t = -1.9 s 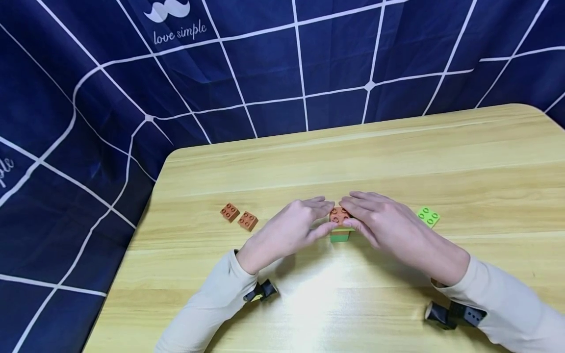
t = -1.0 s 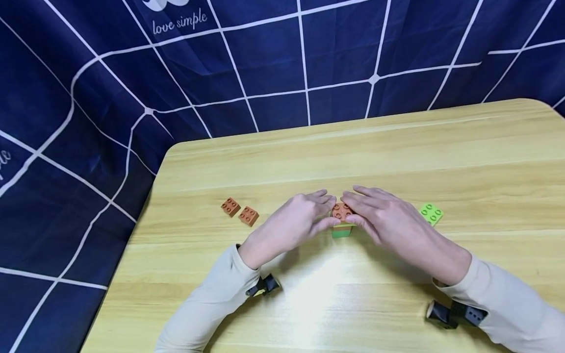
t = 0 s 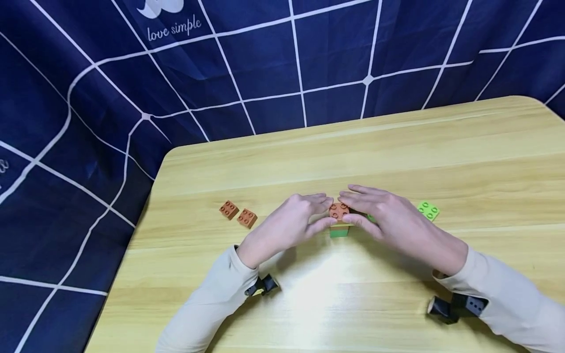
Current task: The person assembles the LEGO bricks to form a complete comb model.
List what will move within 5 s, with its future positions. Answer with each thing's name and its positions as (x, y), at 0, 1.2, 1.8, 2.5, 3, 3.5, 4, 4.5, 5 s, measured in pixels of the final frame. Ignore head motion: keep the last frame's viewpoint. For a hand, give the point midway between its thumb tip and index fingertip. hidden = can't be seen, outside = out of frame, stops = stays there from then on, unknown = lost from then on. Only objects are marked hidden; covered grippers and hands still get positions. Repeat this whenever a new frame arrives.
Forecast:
lime green 2x4 LEGO plate: (426, 212) (422, 218) (423, 219) (423, 219) (419, 211) (412, 207) (402, 204) (388, 203) (379, 203)
right hand: (350, 209) (430, 210) (441, 216) (441, 216) (438, 212) (431, 209) (420, 207) (403, 204) (389, 201)

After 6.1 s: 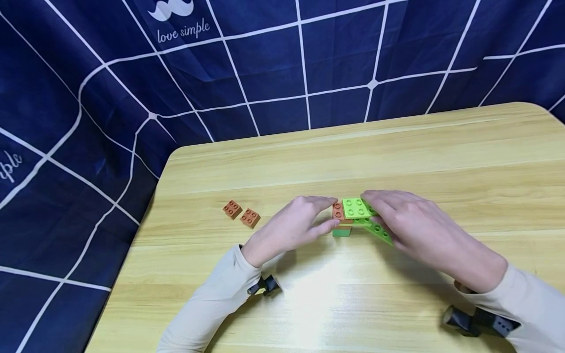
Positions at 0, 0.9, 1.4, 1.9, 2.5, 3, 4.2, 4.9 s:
lime green 2x4 LEGO plate: (364, 207) (353, 209) stops
right hand: (375, 207) (368, 210) (365, 211) (359, 204) stops

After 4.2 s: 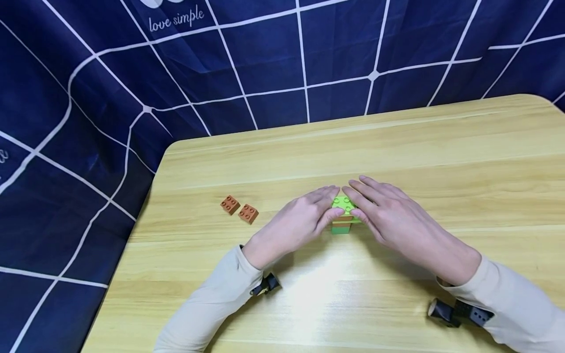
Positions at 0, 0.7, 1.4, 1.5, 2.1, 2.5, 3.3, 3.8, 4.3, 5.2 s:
brown 2x2 LEGO brick: (248, 214) (248, 214) (248, 214) (248, 214) (248, 214) (248, 214) (249, 214) (249, 215) (252, 213) (280, 204)
left hand: (350, 200) (348, 200) (349, 199) (349, 199) (348, 199) (346, 202) (268, 213) (245, 218) (254, 217) (286, 206)

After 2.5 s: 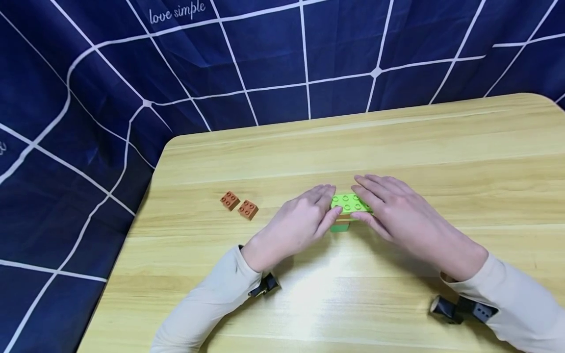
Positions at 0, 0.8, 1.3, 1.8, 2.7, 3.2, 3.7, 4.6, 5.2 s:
brown 2x2 LEGO brick: (248, 210) (249, 211) (249, 211) (252, 210) (281, 201) (297, 199) (301, 201) (316, 197) (326, 198)
left hand: (347, 199) (268, 210) (245, 214) (254, 213) (286, 202) (303, 201) (308, 201) (324, 198) (334, 200)

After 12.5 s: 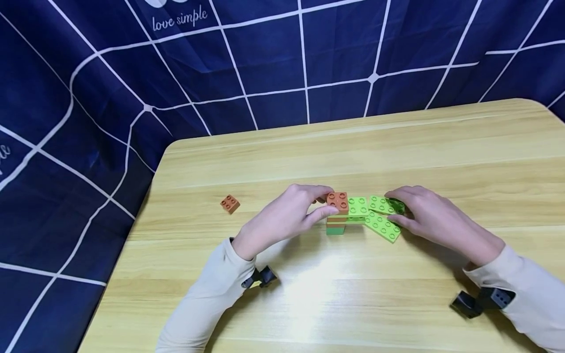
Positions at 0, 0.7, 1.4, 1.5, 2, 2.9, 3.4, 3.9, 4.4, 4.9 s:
lime green 2x4 LEGO plate: (387, 205) (388, 205) (387, 193) (387, 192) (387, 188) (380, 185) (365, 190) (355, 195) stops
left hand: (347, 203) (347, 203) (347, 202) (347, 202) (347, 202) (346, 200) (346, 202) (347, 198) (349, 192) (349, 190)
right hand: (397, 207) (400, 206) (404, 193) (405, 192) (406, 189) (394, 185) (379, 191) (368, 195) (367, 195) (364, 195)

